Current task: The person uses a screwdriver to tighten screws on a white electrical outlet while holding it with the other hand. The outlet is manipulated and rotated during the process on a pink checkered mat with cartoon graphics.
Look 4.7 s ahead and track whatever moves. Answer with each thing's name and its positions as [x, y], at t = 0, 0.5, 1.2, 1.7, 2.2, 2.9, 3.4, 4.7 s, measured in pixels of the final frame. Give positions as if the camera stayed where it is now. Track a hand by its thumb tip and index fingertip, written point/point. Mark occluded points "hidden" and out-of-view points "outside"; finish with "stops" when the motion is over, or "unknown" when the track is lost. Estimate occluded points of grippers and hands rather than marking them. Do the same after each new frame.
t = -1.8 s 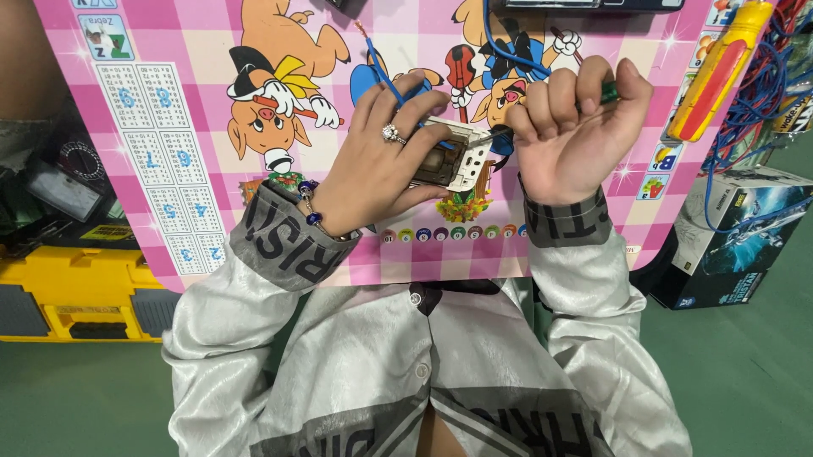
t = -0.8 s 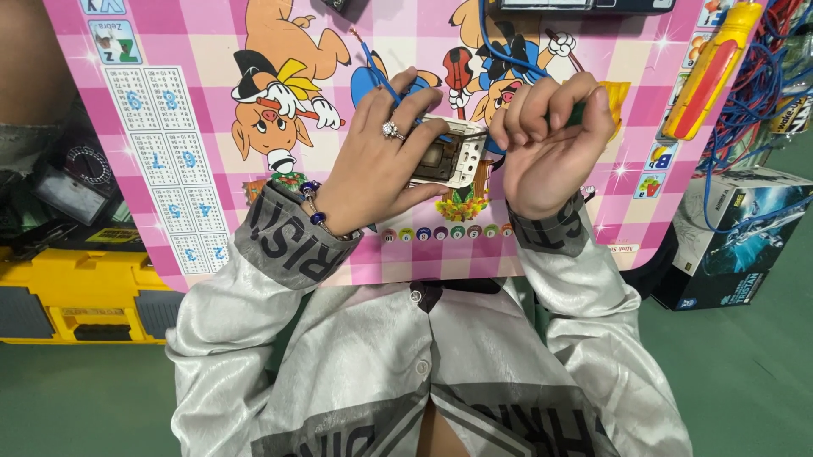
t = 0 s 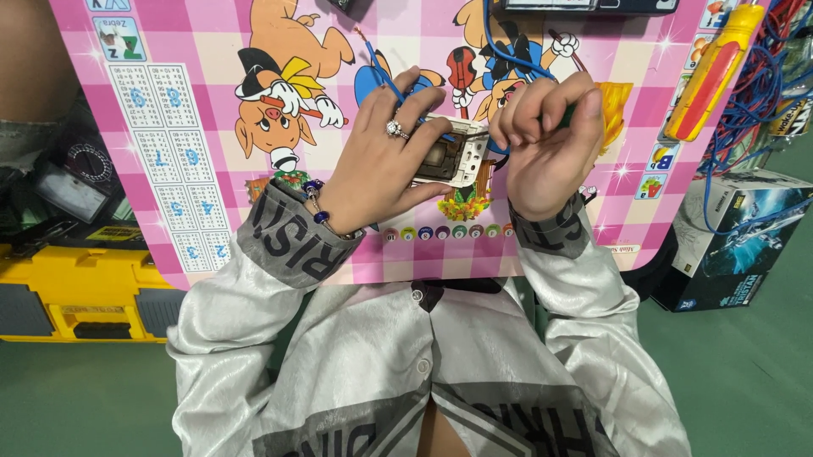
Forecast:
green-handled screwdriver: [528, 123] [497, 117] [597, 97] [534, 145] [529, 139] [523, 128] [510, 124] [525, 99]
right hand: [590, 96]/[547, 122] [488, 102]/[484, 135] [607, 100]/[573, 92] [566, 132]/[544, 133] [556, 131]/[543, 126] [567, 125]/[521, 143] [521, 101]/[519, 146] [582, 36]/[544, 94]

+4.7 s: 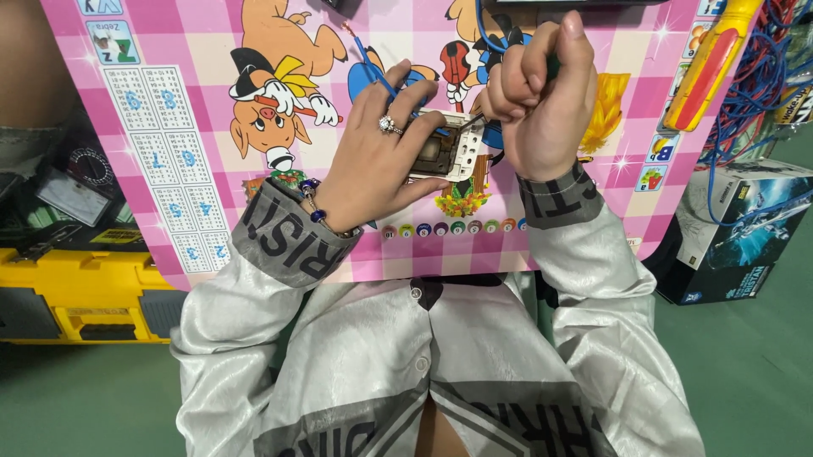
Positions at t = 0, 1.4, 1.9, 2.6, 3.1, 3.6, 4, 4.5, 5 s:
green-handled screwdriver: [518, 91] [538, 101] [538, 124] [528, 155] [534, 151] [518, 161] [504, 161] [509, 154] [582, 138]
right hand: [574, 25]/[538, 86] [614, 70]/[558, 97] [575, 95]/[558, 122] [562, 120]/[536, 170] [575, 125]/[549, 153] [552, 140]/[528, 172] [516, 151]/[510, 186] [508, 163]/[521, 183] [667, 108]/[606, 142]

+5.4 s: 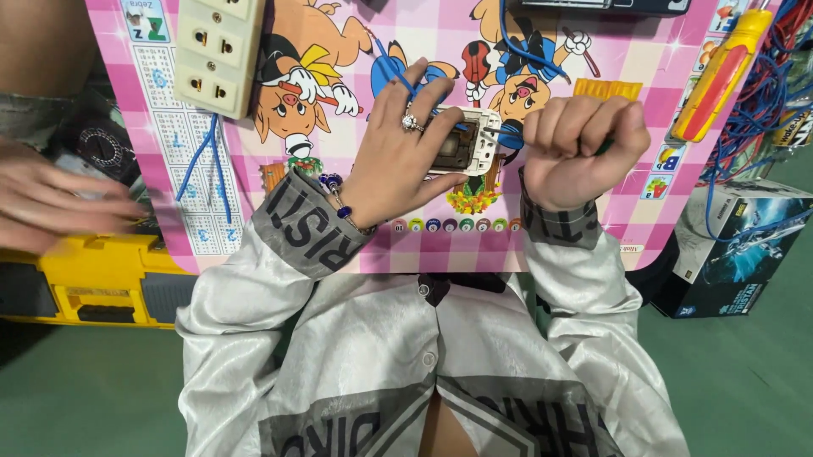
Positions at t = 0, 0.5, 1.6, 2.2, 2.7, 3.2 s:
green-handled screwdriver: [556, 141] [544, 149] [527, 162] stops
right hand: [634, 110]/[586, 150] [610, 130]/[565, 168] [580, 162]/[539, 188] [578, 167]/[545, 191] [588, 155]/[548, 184] [586, 164]/[544, 190]

